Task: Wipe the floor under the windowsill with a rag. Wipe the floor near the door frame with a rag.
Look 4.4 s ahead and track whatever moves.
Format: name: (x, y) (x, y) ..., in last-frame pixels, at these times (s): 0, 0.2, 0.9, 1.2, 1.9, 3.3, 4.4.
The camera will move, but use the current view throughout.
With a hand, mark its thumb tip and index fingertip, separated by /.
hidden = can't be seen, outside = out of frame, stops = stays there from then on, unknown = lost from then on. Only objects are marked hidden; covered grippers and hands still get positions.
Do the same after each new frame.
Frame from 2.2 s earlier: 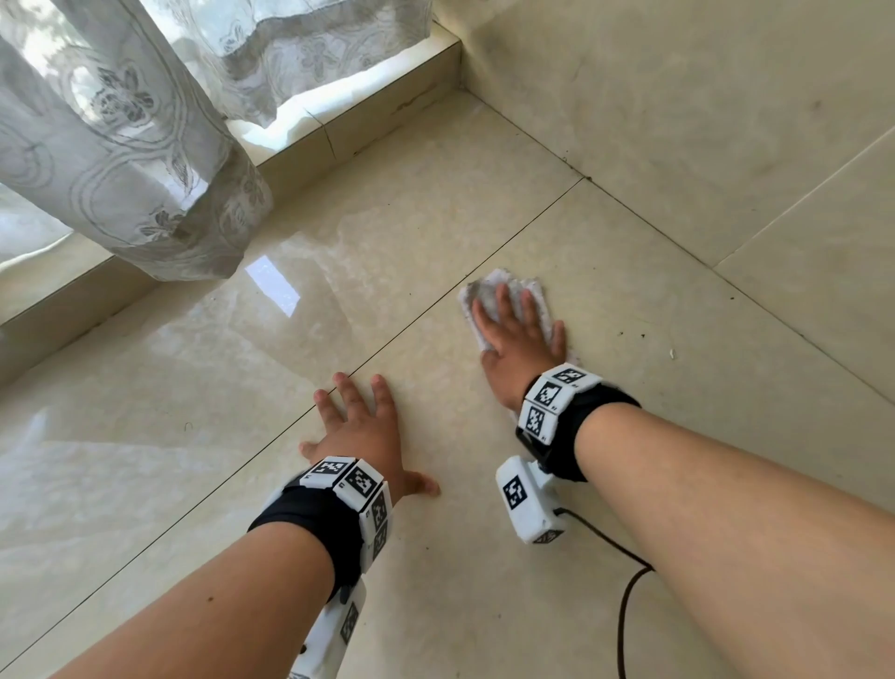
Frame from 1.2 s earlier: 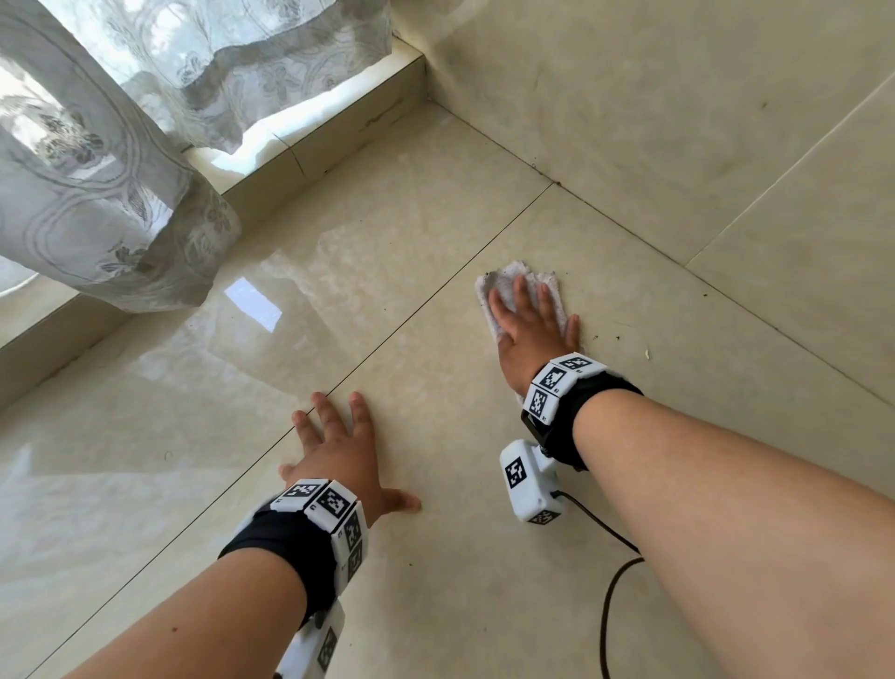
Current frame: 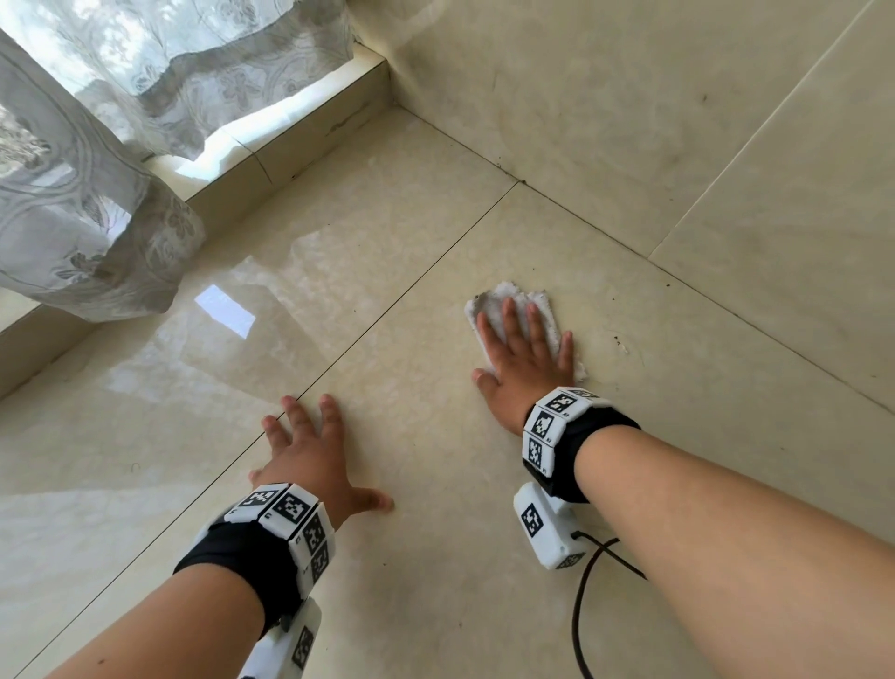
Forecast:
small white rag: (515, 326) (524, 325) (531, 332) (546, 327) (624, 308) (673, 425) (575, 476)
left hand: (393, 501)/(322, 389) (408, 492)/(329, 384) (473, 481)/(412, 346) (486, 518)/(428, 371) (494, 547)/(433, 395) (494, 546)/(425, 405) (476, 549)/(406, 408)
right hand: (478, 364)/(487, 305) (483, 366)/(496, 304) (484, 374)/(498, 309) (496, 364)/(514, 303) (560, 331)/(597, 282) (588, 442)/(637, 386) (512, 522)/(536, 448)

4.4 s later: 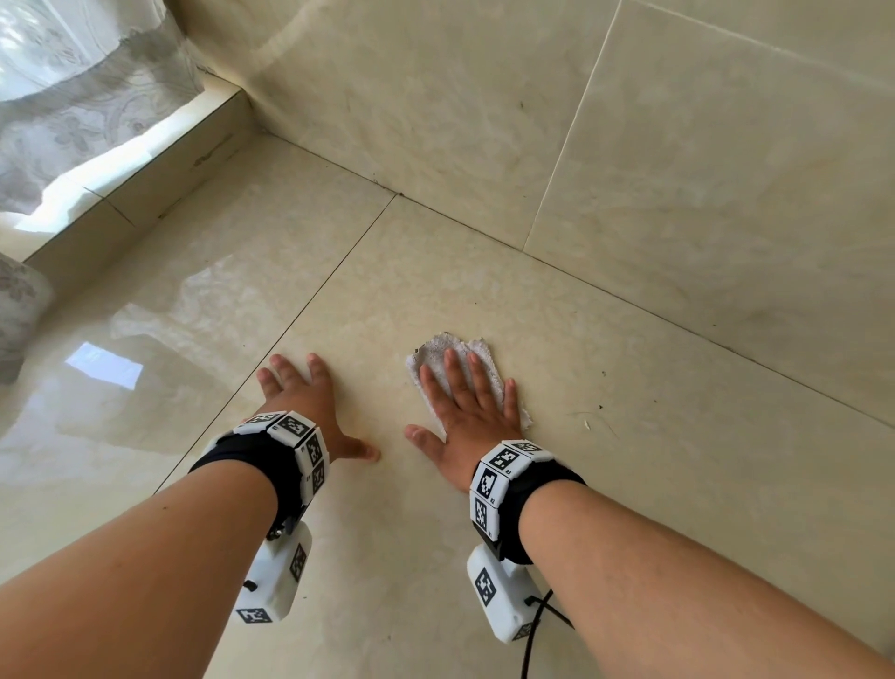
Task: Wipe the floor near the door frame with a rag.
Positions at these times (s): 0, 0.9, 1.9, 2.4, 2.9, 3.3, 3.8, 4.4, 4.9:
small white rag: (459, 379) (579, 386) (522, 364) (564, 364) (609, 366) (555, 358) (464, 339) (559, 307) (633, 333)
left hand: (380, 458)/(307, 349) (363, 439)/(297, 324) (439, 475)/(396, 349) (443, 474)/(392, 351) (420, 462)/(368, 343) (394, 458)/(339, 343) (396, 462)/(337, 344) (410, 467)/(352, 346) (428, 476)/(373, 348)
right hand: (408, 426)/(425, 363) (507, 407)/(551, 357) (457, 404)/(493, 341) (504, 389)/(544, 336) (542, 378)/(584, 337) (484, 375)/(528, 329) (411, 381)/(429, 323) (501, 326)/(533, 282) (549, 337)/(603, 305)

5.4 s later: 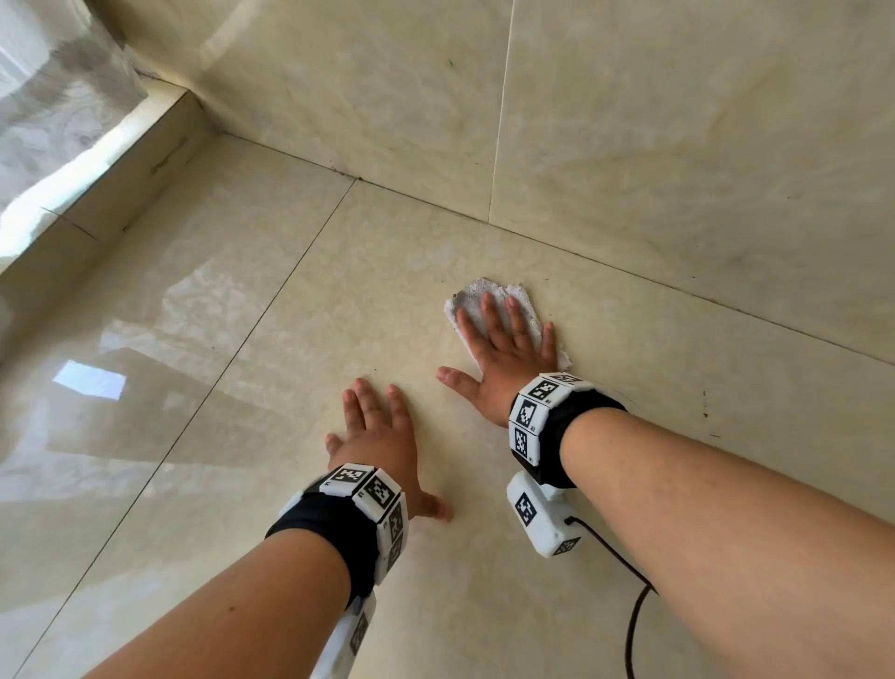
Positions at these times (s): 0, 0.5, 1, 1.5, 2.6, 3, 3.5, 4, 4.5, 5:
small white rag: (498, 323) (526, 306) (611, 337) (700, 395) (506, 418) (596, 417) (592, 415) (619, 417) (663, 426) (664, 425)
left hand: (449, 515)/(387, 381) (467, 534)/(409, 389) (434, 563)/(377, 410) (433, 587)/(370, 429) (423, 555)/(351, 419) (477, 528)/(394, 407) (492, 504)/(407, 394) (507, 494)/(429, 379) (539, 489)/(471, 360) (519, 476)/(468, 338)
right hand: (440, 368)/(463, 306) (471, 341)/(498, 286) (531, 357)/(580, 310) (604, 393)/(671, 354) (445, 467)/(469, 396) (538, 457)/(562, 390) (545, 455)/(555, 394) (567, 452)/(577, 393) (605, 460)/(625, 395) (603, 457)/(625, 394)

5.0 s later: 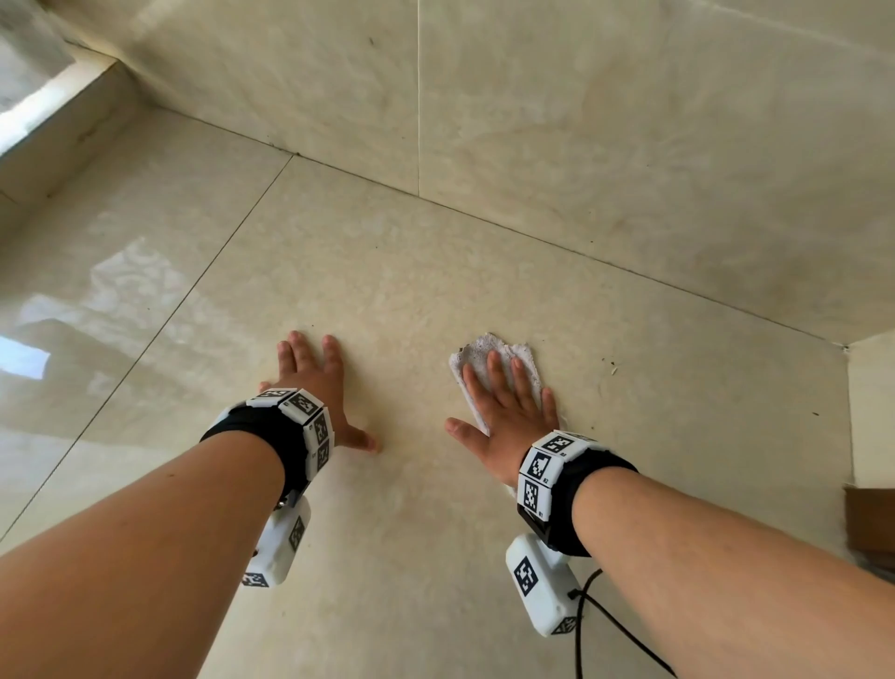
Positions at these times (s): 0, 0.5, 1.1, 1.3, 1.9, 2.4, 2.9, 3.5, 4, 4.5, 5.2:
small white rag: (499, 385) (522, 368) (520, 353) (522, 355) (569, 385) (485, 376) (471, 367) (515, 343) (558, 335) (494, 333) (484, 312)
left hand: (378, 453)/(324, 334) (355, 442)/(304, 326) (406, 428)/(349, 324) (426, 439)/(368, 334) (421, 462)/(364, 354) (405, 473)/(347, 364) (405, 477)/(347, 367) (411, 484)/(349, 371) (410, 480)/(344, 368) (411, 477)/(347, 363) (412, 478)/(352, 359)
right hand: (448, 422)/(467, 363) (471, 396)/(495, 343) (469, 382)/(494, 331) (471, 381)/(498, 331) (512, 400)/(547, 356) (441, 410)/(456, 354) (461, 382)/(439, 338) (497, 347)/(498, 303) (536, 336)/(542, 295) (469, 340)/(466, 295) (466, 316)/(462, 271)

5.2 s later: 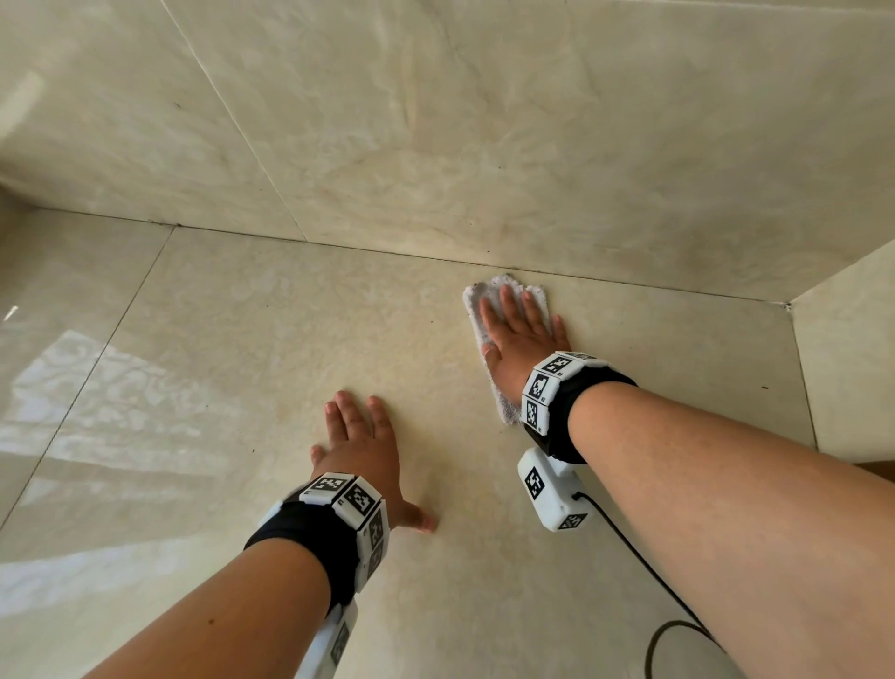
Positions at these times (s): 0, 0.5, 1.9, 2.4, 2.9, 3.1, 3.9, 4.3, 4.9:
small white rag: (510, 337) (641, 355) (608, 405) (669, 427) (717, 420) (707, 425) (634, 486) (679, 486) (682, 489)
left hand: (433, 528)/(367, 393) (451, 544)/(390, 402) (535, 616)/(479, 443) (504, 614)/(443, 446) (502, 571)/(437, 415) (512, 567)/(448, 411) (468, 536)/(409, 391) (477, 524)/(420, 383) (585, 567)/(539, 407)
right hand: (491, 342)/(486, 293) (618, 351)/(632, 307) (585, 406)/(579, 352) (640, 421)/(647, 370) (685, 410)/(695, 358) (671, 421)/(680, 367) (608, 486)/(616, 429) (646, 480)/(662, 424) (652, 483)/(667, 426)

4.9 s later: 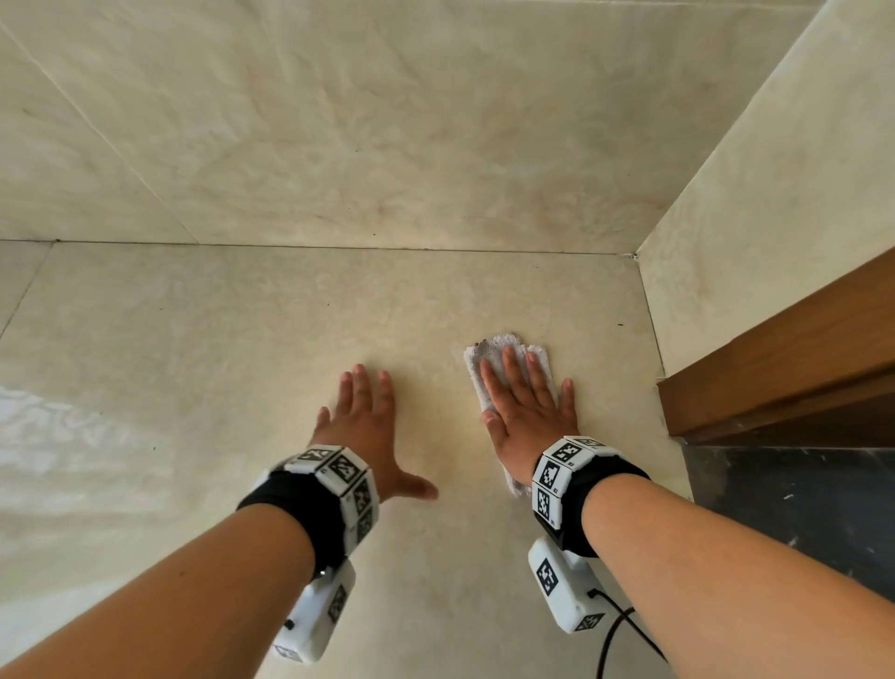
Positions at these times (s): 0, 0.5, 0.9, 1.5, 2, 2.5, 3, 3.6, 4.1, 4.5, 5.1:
small white rag: (513, 405) (531, 395) (544, 387) (480, 400) (548, 382) (465, 378) (460, 355) (562, 329) (497, 333) (473, 332) (548, 298)
left hand: (440, 492)/(384, 364) (442, 510)/(394, 379) (435, 506)/(388, 377) (423, 507)/(374, 376) (409, 506)/(360, 379) (412, 509)/(365, 376) (415, 505)/(369, 368) (424, 504)/(380, 368) (425, 502)/(384, 364) (434, 507)/(394, 366) (444, 511)/(404, 368)
right hand: (490, 407)/(492, 354) (506, 392)/(512, 343) (513, 383)/(526, 334) (457, 405)/(455, 350) (514, 378)/(528, 332) (441, 380)/(440, 327) (441, 357)/(434, 307) (533, 324)/(548, 285) (473, 332)/(471, 286) (453, 335)/(440, 290) (523, 296)/(527, 256)

